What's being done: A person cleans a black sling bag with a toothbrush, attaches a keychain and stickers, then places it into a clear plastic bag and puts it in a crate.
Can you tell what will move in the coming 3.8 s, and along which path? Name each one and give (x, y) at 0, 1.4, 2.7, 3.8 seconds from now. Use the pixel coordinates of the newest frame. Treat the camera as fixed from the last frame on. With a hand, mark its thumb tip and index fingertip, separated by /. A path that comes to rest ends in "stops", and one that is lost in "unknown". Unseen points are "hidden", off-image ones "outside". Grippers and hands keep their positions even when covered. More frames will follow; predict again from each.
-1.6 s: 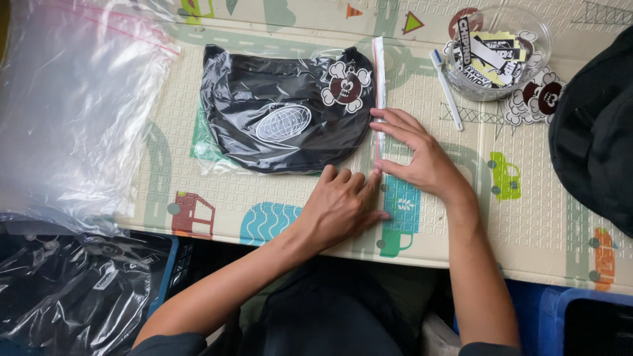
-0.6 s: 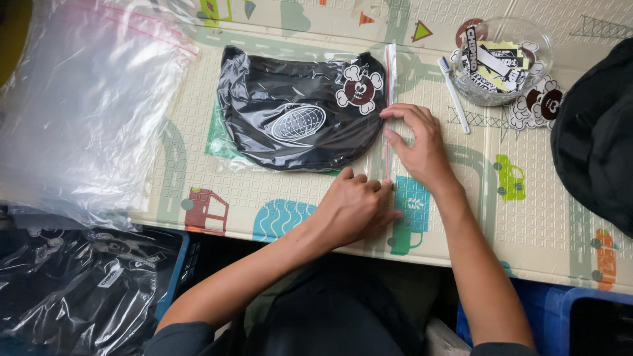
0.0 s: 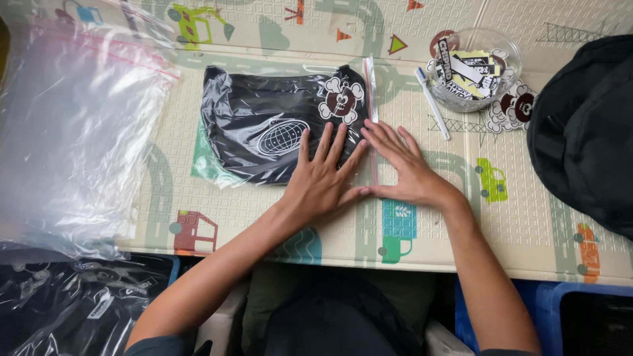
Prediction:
black sling bag packed in clear plastic: (285, 125) (291, 119) (293, 118) (298, 119)
left hand: (371, 192)/(366, 142) (268, 103)/(257, 65) (281, 96)/(273, 71) (371, 202)/(354, 136)
right hand: (360, 195)/(362, 130) (267, 101)/(276, 67) (286, 97)/(287, 66) (380, 77)/(372, 59)

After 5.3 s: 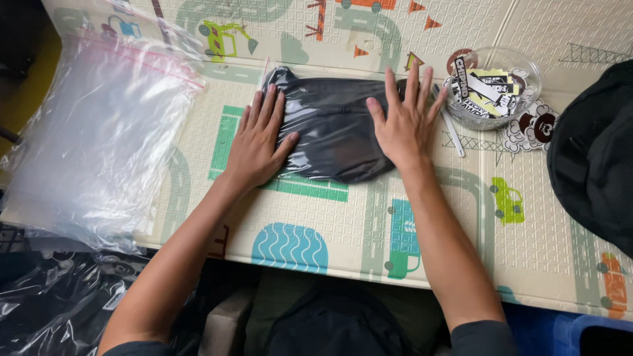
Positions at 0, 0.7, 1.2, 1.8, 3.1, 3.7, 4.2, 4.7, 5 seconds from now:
black sling bag packed in clear plastic: (334, 127) (331, 127) (335, 128) (331, 131) (295, 125) (315, 150) (292, 170) outside outside
left hand: (295, 134)/(284, 94) (301, 123)/(280, 101) (324, 112)/(288, 61) (375, 193)/(374, 139) (287, 121)/(267, 82) (263, 105)/(263, 123) (206, 174)/(208, 162) outside outside
right hand: (369, 98)/(388, 67) (353, 105)/(371, 71) (354, 102)/(389, 68) (381, 102)/(399, 73) (322, 127)/(330, 89) (346, 118)/(367, 82) (325, 125)/(347, 89) (105, 194)/(99, 172) (25, 233)/outside

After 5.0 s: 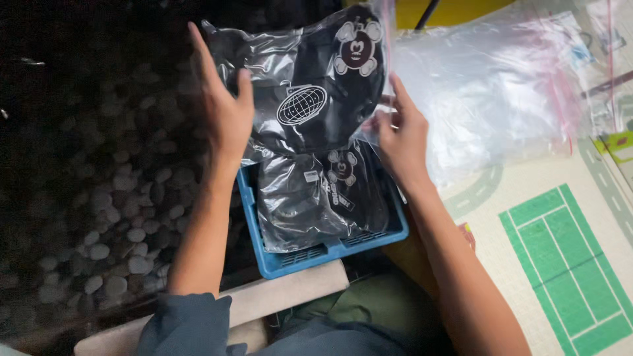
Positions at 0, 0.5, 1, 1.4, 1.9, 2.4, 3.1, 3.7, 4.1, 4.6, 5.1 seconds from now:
black sling bag packed in clear plastic: (297, 84) (309, 95) (334, 137) stops
black sling bag with white label: outside outside outside outside outside outside outside (610, 345) (614, 317) (586, 331) outside
left hand: (242, 69)/(190, 30) (310, 124)/(304, 100) (394, 170)/(393, 175) outside outside outside outside outside outside (619, 217)/(614, 194) outside
right hand: (380, 111)/(393, 73) (333, 153)/(345, 126) (438, 238)/(438, 207) outside outside outside outside outside outside outside outside

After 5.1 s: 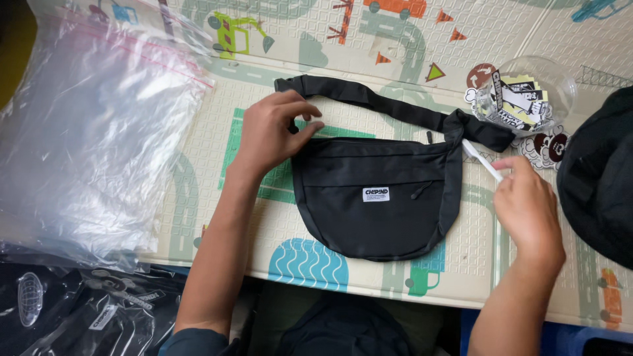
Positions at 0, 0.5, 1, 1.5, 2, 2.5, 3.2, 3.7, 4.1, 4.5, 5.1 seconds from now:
black sling bag with white label: (376, 196) (371, 196) (369, 196) (367, 193) (367, 190) (376, 188) (383, 190) (387, 186) (383, 182) stops
white toothbrush: (485, 163) (341, 168) (354, 158) (373, 142) (385, 155) (377, 163) (400, 156) (405, 165) (430, 162) (427, 156) (424, 165)
left hand: (322, 120)/(316, 120) (308, 142)/(304, 143) (307, 145)/(303, 140) (306, 136)/(301, 134) (312, 136)/(301, 133) (311, 140)/(300, 137) (363, 141)/(367, 135) (380, 134)/(374, 129) (377, 130)/(374, 125) stops
right hand: (513, 183)/(498, 169) (349, 167)/(340, 162) (358, 155)/(350, 159) (370, 148)/(368, 145) (385, 159)/(382, 156) (382, 170)/(381, 167) (421, 166)/(418, 164) (422, 168)/(420, 166) (445, 165)/(441, 161) (443, 160)/(439, 156) (433, 166)/(430, 162)

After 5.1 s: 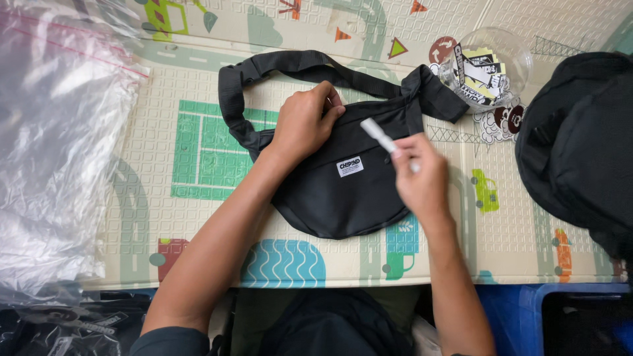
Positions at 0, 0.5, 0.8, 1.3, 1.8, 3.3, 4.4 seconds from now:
white toothbrush: (390, 145) (302, 170) (299, 155) (316, 188) (321, 191) (368, 187) (443, 169)
left hand: (339, 111)/(334, 107) (295, 126)/(292, 126) (297, 119)/(299, 120) (298, 118)/(292, 123) (298, 120)/(293, 123) (316, 117)/(300, 113) (319, 116)/(303, 113)
right hand: (399, 150)/(396, 146) (315, 175)/(309, 170) (311, 156)/(305, 155) (321, 189)/(317, 188) (326, 192)/(316, 189) (376, 188)/(369, 185) (452, 170)/(444, 169)

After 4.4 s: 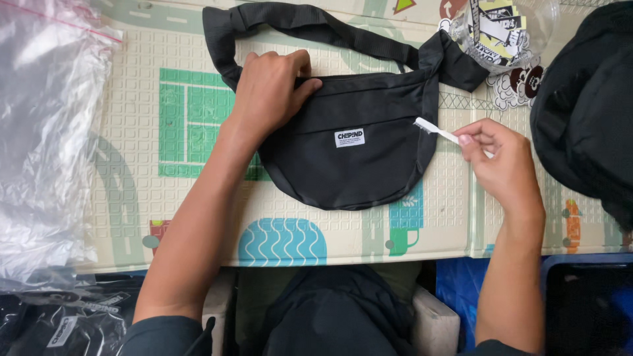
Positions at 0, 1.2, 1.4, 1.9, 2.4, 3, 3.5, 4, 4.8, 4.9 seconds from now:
black sling bag with white label: (348, 140) (333, 137) (329, 133) (332, 132) (334, 132) (331, 129) (289, 116) (294, 114) (311, 116) (314, 115)
white toothbrush: (453, 137) (419, 116) (420, 103) (412, 80) (462, 68) (435, 65) (388, 106) (427, 70) (447, 51) (449, 50)
left hand: (318, 81)/(300, 78) (299, 82)/(284, 81) (296, 79)/(281, 77) (316, 87)/(309, 75) (320, 78)/(311, 73) (355, 120)/(353, 97) (332, 109)/(329, 99) (366, 99)/(366, 104) (377, 91)/(387, 86) (383, 92)/(393, 82)
right hand: (463, 138)/(455, 138) (434, 126)/(426, 117) (442, 115)/(430, 106) (429, 90)/(423, 83) (478, 79)/(476, 74) (418, 82)/(428, 82) (381, 114)/(391, 136) (418, 85)/(409, 81) (426, 64)/(434, 72) (427, 63)/(435, 73)

